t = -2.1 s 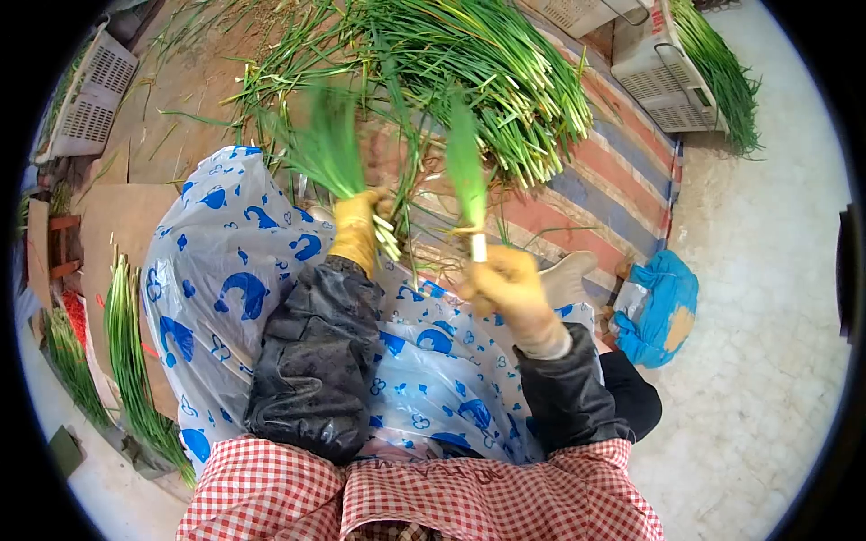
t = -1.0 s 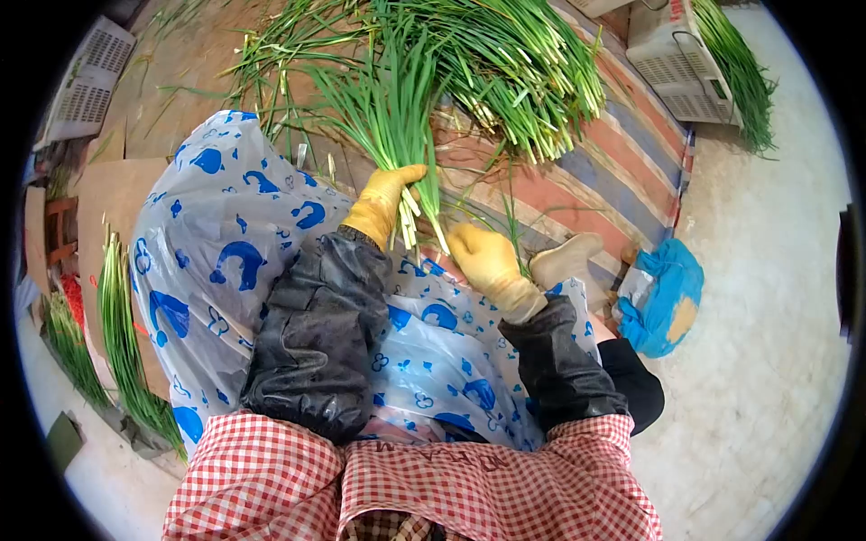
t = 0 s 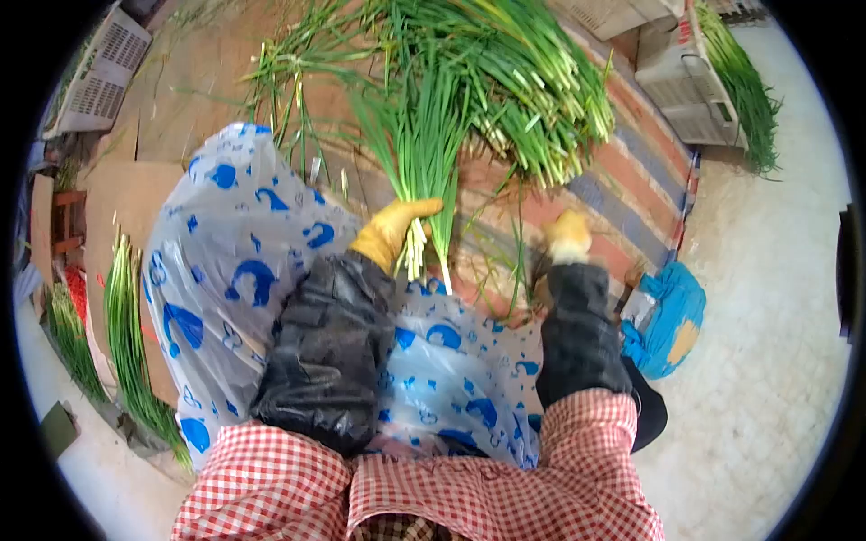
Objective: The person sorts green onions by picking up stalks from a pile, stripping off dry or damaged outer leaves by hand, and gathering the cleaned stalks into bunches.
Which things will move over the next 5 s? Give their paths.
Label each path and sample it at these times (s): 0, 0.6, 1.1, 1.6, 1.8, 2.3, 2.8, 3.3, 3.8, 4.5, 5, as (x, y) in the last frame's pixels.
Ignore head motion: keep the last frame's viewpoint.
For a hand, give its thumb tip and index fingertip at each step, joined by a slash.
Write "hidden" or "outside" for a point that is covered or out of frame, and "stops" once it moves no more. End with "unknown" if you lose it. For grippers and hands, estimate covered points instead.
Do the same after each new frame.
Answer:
bunch of green onions: (419, 162) (402, 152) (313, 103) (290, 113) (289, 136) (355, 125) (404, 130) (276, 69) (277, 126) (391, 138) (348, 107)
left hand: (436, 206)/(445, 208) (436, 196)/(446, 188) (392, 116)/(383, 116) (347, 113)/(340, 107) (357, 131)/(344, 129) (401, 142)/(406, 145) (438, 167)/(453, 169) (340, 65)/(348, 57) (350, 127)/(339, 123) (417, 168)/(419, 175) (402, 135)/(413, 133)
right hand: (546, 213)/(557, 221) (468, 222)/(453, 227) (518, 236)/(518, 240) (403, 250)/(408, 249) (438, 162)/(446, 168) (462, 184)/(470, 179) (456, 232)/(454, 227) (498, 240)/(505, 234) (440, 190)/(443, 193) (416, 225)/(425, 221) (481, 258)/(484, 261)

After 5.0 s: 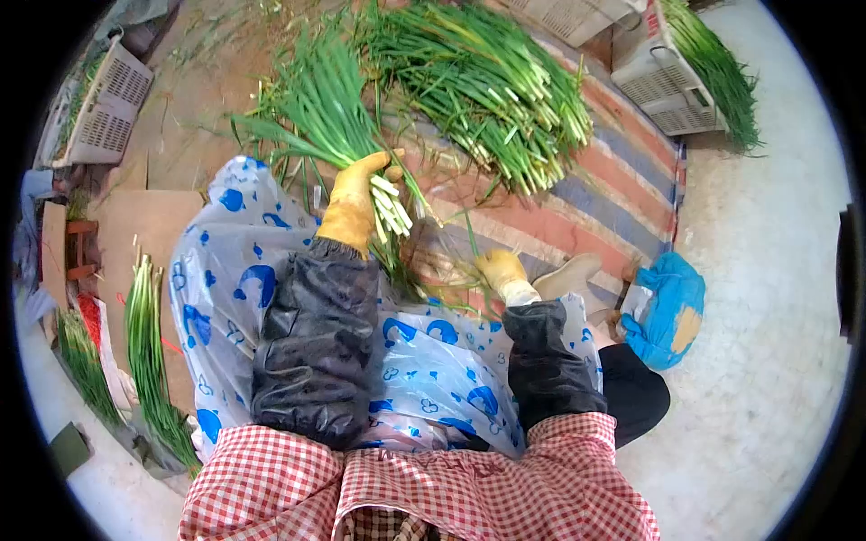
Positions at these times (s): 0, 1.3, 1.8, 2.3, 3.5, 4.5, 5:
bunch of green onions: (341, 135) (379, 123) (373, 126) (410, 118) (425, 185) (441, 264) (450, 267)
left hand: (387, 156)/(397, 153) (403, 199)/(404, 185) (391, 197)/(385, 182) (387, 210)/(372, 195) (369, 189)/(381, 170) (428, 212)/(440, 205) (427, 204)/(448, 196)
right hand: (472, 263)/(477, 266) (419, 233)/(417, 237) (427, 300)/(425, 312) (382, 164)/(388, 138) (618, 236)/(631, 243) (426, 248)/(440, 247) (355, 135)/(348, 127)

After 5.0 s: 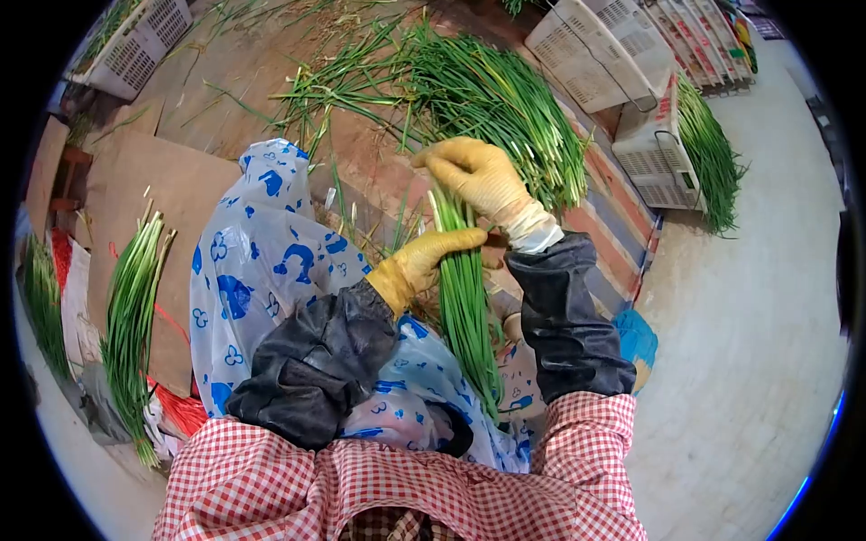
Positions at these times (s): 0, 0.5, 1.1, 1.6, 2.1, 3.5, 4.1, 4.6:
bunch of green onions: (464, 291) (465, 297) (447, 207) hidden (150, 274) (160, 278) stops
bunch of green onions: hidden hidden hidden hidden hidden (444, 183) (402, 194) (448, 210)
left hand: (480, 239)/(492, 235) (453, 214)/(468, 212) (465, 174)/(475, 171) unknown
right hand: (435, 165)/(427, 154) (424, 175)/(419, 162) (422, 258)/(414, 246) (453, 282)/(453, 286) (496, 310)/(502, 307) (514, 250)/(512, 265) (478, 213)/(464, 212) (444, 256)/(443, 256)

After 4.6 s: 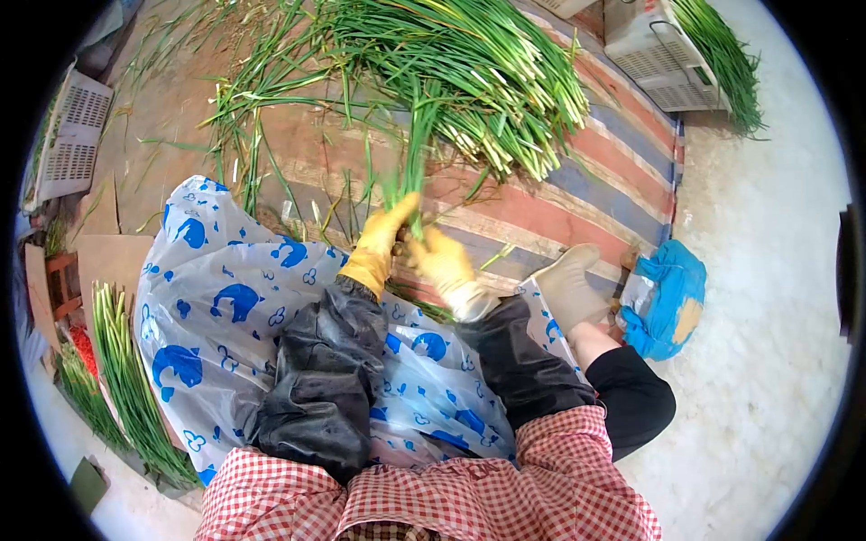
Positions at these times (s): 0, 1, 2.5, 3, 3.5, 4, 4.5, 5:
bunch of green onions: (406, 183) (386, 190) (337, 214) (393, 203) (358, 191) (379, 201) (360, 198) (374, 199)
left hand: (406, 198)/(409, 209) (409, 218)/(424, 225) (384, 220)/(391, 215) (417, 226)/(426, 229) (389, 210)/(405, 210) (415, 229)/(427, 231) (392, 218)/(403, 216) (400, 231)/(415, 219)
right hand: (416, 240)/(417, 239) (423, 289)/(428, 290) (482, 171)/(494, 179) (421, 304)/(440, 311) (445, 271)/(447, 281) (432, 253)/(431, 249) (473, 249)/(462, 255) (420, 254)/(404, 271)

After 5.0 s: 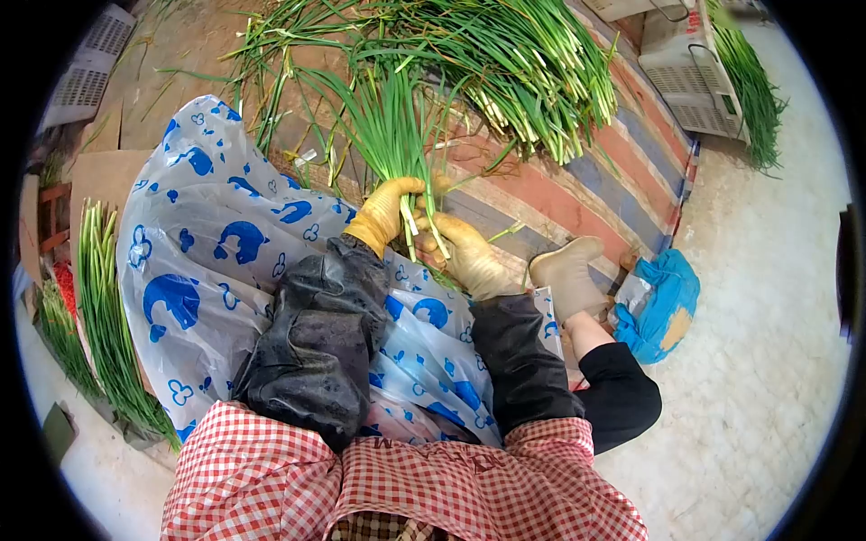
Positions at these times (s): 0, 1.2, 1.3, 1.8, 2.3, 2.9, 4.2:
bunch of green onions: (401, 151) (382, 136) (382, 134) (380, 140) (386, 142) (375, 149) (376, 149)
left hand: (423, 187)/(439, 179) (414, 156)/(430, 161) (413, 157)/(427, 167) (386, 162)/(413, 171) (396, 169)/(408, 168) (399, 177)/(409, 175) (406, 167)/(419, 168)
right hand: (441, 215)/(420, 230) (490, 287)/(500, 291) (500, 288)/(513, 286) (416, 204)/(412, 204) (436, 198)/(427, 200) (411, 187)/(415, 176) (431, 167)/(424, 177)

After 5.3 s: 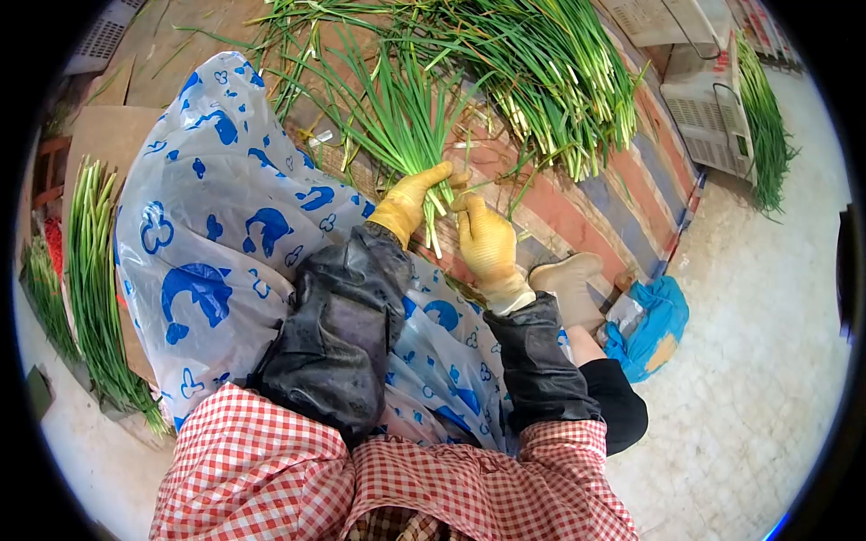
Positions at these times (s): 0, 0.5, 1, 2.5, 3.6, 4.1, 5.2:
bunch of green onions: (410, 138) (402, 141) (432, 141) (376, 92) (388, 155) (414, 147) (412, 120)
left hand: (445, 164)/(452, 168) (431, 168)/(442, 175) (452, 184)/(456, 189) (411, 122)/(419, 118) (427, 184)/(426, 191) (441, 184)/(431, 200) (450, 167)/(447, 170)
right hand: (462, 215)/(461, 211) (470, 223)/(476, 205) (463, 174)/(460, 176) (506, 114)/(510, 117) (503, 278)/(498, 276) (450, 281)/(465, 272) (533, 233)/(536, 236)

